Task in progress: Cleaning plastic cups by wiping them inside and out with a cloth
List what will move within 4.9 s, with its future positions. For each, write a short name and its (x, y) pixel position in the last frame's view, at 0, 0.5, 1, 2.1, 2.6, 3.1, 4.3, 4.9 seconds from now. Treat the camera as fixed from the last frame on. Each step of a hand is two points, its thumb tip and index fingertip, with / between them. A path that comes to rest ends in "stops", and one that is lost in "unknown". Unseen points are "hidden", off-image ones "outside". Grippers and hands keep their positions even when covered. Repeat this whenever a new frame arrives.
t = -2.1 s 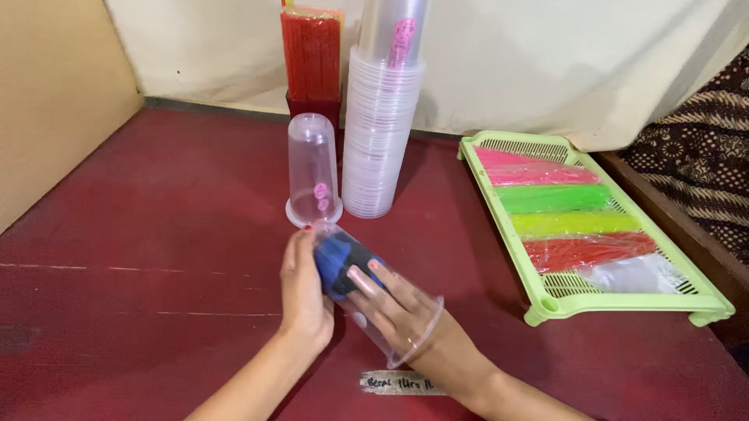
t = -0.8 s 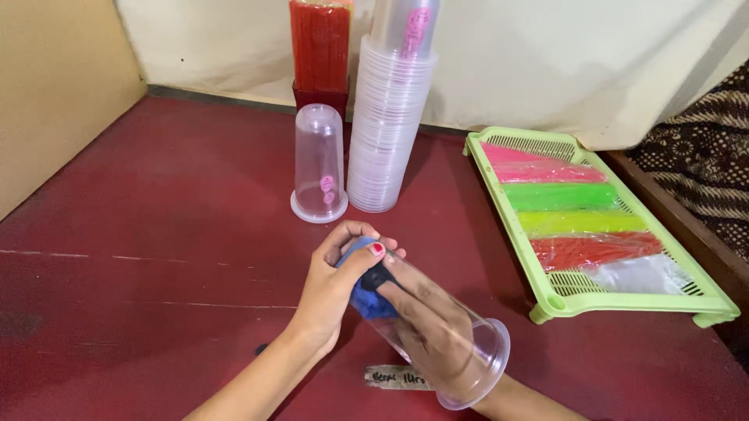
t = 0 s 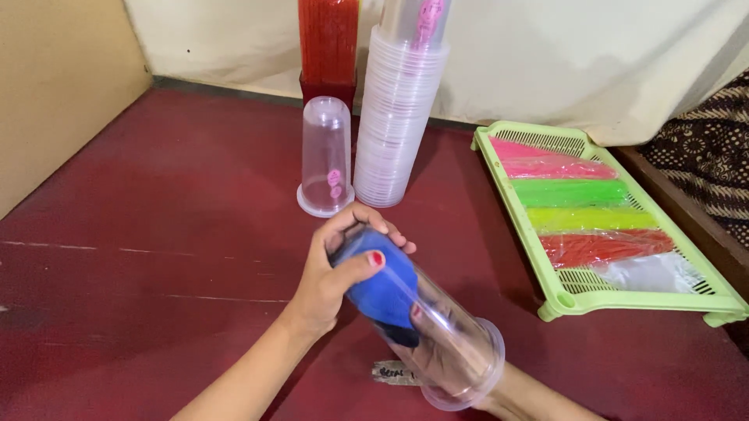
clear plastic cup with pink sticker: (418, 316) (388, 291) (360, 269) (413, 307) (338, 243) (423, 287) (427, 263) (370, 252)
blue cloth with black trim: (382, 284) (379, 287) (387, 299) (374, 283) (396, 300) (407, 279) (438, 266) (557, 225)
left hand: (384, 258)/(385, 238) (335, 220)/(342, 201) (304, 200)/(309, 190) (360, 237)/(363, 231) (273, 186)/(278, 177) (378, 263)/(391, 195) (353, 224)/(377, 223) (354, 237)/(333, 155)
right hand: (414, 308)/(393, 263) (415, 319)/(405, 279) (422, 322)/(419, 287) (403, 312)/(385, 278) (424, 300)/(401, 273) (432, 287)/(413, 269) (466, 284)/(443, 251) (602, 205)/(590, 197)

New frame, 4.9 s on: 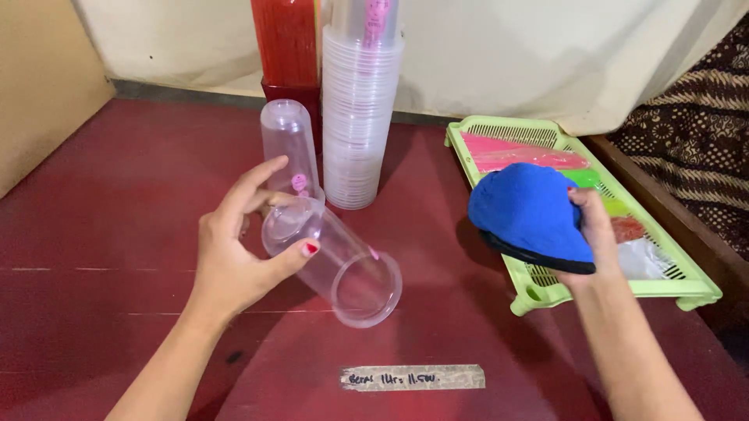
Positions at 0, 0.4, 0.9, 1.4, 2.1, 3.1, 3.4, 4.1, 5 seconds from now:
clear plastic cup with pink sticker: (331, 257) (344, 257) (341, 295) (344, 290) (338, 295) (343, 275) (343, 271) (312, 271) (309, 277)
blue cloth with black trim: (529, 216) (478, 234) (354, 250) (373, 212) (400, 327) (392, 301) (389, 299) (413, 305) (366, 339)
left hand: (314, 243)/(286, 159) (331, 237)/(321, 188) (359, 298)/(359, 224) (386, 281)/(367, 222) (368, 286)/(351, 224) (347, 257)/(348, 205) (332, 262)/(364, 224) (334, 236)/(319, 194) (340, 247)/(328, 214)
right hand: (570, 194)/(559, 186) (499, 217)/(507, 186) (327, 304)/(329, 252) (368, 185)/(366, 188) (379, 310)/(382, 288) (351, 328)/(365, 260) (353, 320)/(364, 262) (415, 320)/(391, 264) (368, 355)/(362, 366)

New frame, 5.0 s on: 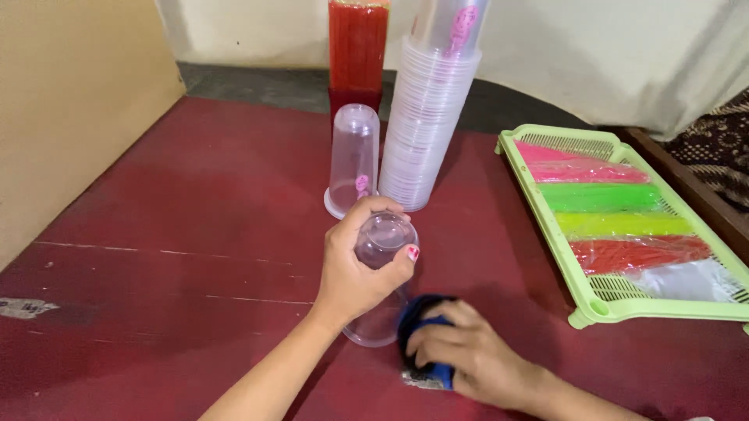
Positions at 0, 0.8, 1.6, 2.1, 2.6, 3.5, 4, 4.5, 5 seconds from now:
clear plastic cup with pink sticker: (382, 276) (380, 264) (402, 298) (408, 307) (407, 299) (411, 277) (389, 262) (402, 249) (395, 256)
blue cloth with black trim: (426, 339) (420, 275) (431, 283) (432, 308) (444, 314) (471, 241) (433, 281) (396, 312) (462, 191)
left hand: (411, 249)/(401, 216) (391, 231)/(388, 189) (412, 261)/(436, 235) (433, 286)/(429, 247) (433, 271)/(425, 223) (399, 269)/(427, 219) (423, 238)/(409, 203) (396, 231)/(417, 195) (401, 240)/(378, 159)
right hand: (430, 355)/(421, 365) (428, 269)/(411, 230) (401, 268)/(396, 245) (413, 272)/(417, 240) (452, 301)/(431, 262) (480, 270)/(491, 233) (445, 308)/(448, 274) (408, 363)/(378, 345) (476, 196)/(454, 191)

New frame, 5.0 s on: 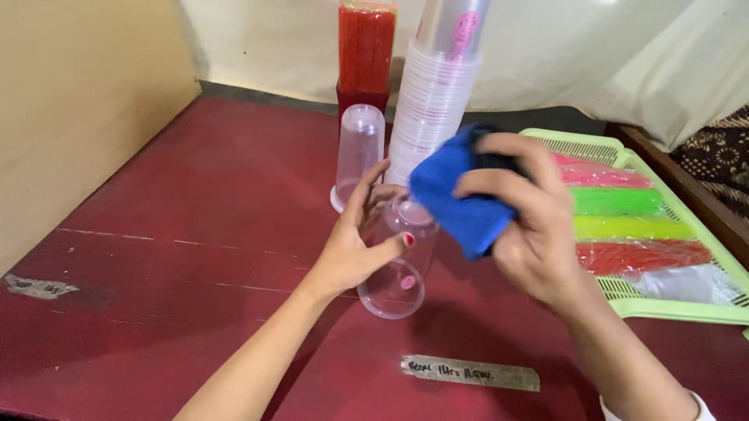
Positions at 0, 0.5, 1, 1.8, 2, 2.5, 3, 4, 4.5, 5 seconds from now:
clear plastic cup with pink sticker: (400, 255) (402, 259) (399, 258) (404, 259) (394, 252) (407, 264) (409, 263) (446, 254) (460, 255) (518, 155)
blue cloth with black trim: (463, 191) (434, 193) (409, 216) (493, 211) (492, 209) (509, 211) stops
short stack of clear plastic cups: (359, 158) (359, 158) (359, 158) (359, 158) (359, 158) (359, 158) (359, 158) (366, 198) (376, 211) (386, 221)
left hand: (406, 240)/(386, 162) (417, 243)/(371, 157) (417, 250)/(374, 169) (434, 280)/(419, 198) (420, 257)/(398, 193) (431, 263)/(409, 206) (400, 245)/(400, 197) (380, 240)/(340, 206) (404, 209)/(364, 165) (417, 222)/(379, 178)
right hand: (478, 198)/(457, 192) (461, 194)/(432, 193) (394, 177)/(390, 200) (494, 240)/(494, 198) (495, 224)/(501, 179) (404, 298)/(432, 234) (413, 288)/(425, 232) (427, 277)/(456, 230) (455, 271)/(472, 231) (486, 187)/(530, 131)

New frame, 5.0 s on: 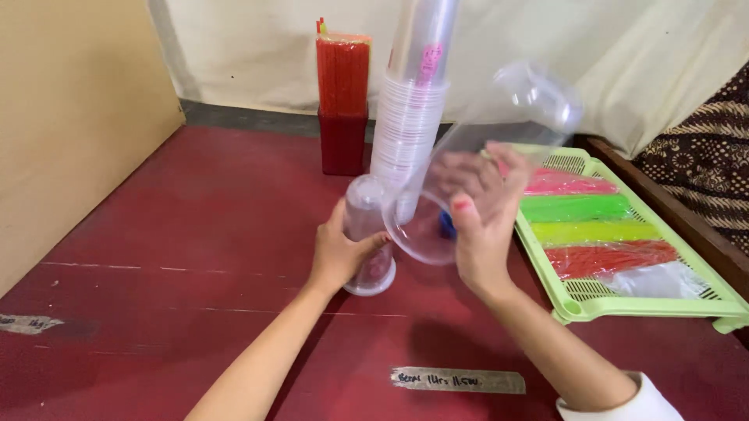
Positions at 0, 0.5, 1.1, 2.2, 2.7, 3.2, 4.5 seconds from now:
clear plastic cup with pink sticker: (482, 166) (383, 170) (385, 199) (379, 220) (374, 221) (372, 226) (372, 231)
left hand: (398, 234)/(360, 194) (369, 232)/(326, 159) (386, 271)/(364, 185) (384, 283)/(365, 200) (384, 290)/(358, 195) (380, 291)/(364, 216) (375, 296)/(364, 221)
right hand: (454, 196)/(493, 144) (392, 184)/(397, 141) (406, 205)/(401, 164) (394, 220)/(389, 178) (396, 228)/(385, 180) (374, 318)/(410, 217) (378, 311)/(391, 229)

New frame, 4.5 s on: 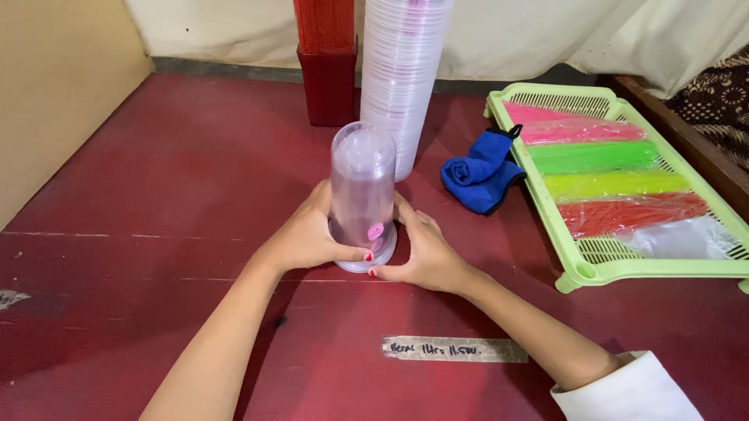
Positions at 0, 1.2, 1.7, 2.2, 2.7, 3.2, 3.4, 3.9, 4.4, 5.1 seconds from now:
clear plastic cup with pink sticker: (364, 193) (365, 196) (364, 202) (370, 196) (361, 190) (357, 184) (358, 185) (365, 176) (355, 182) (335, 187)
short stack of clear plastic cups: (364, 201) (365, 202) (363, 208) (367, 203) (361, 196) (354, 191) (356, 192) (365, 184) (356, 189) (339, 191)
left hand: (368, 264)/(355, 181) (369, 267)/(361, 189) (369, 271)/(362, 184) (366, 271)/(357, 199) (371, 247)/(357, 194) (370, 248)/(336, 162) (375, 250)/(339, 163) (375, 225)/(337, 154) (379, 235)/(332, 163) (352, 229)/(327, 176)
right hand: (372, 279)/(386, 189) (373, 278)/(379, 216) (370, 272)/(379, 213) (369, 272)/(385, 211) (398, 253)/(398, 225) (387, 256)/(394, 256) (390, 254)/(397, 260) (382, 257)/(399, 200) (366, 279)/(377, 205) (369, 267)/(395, 190)

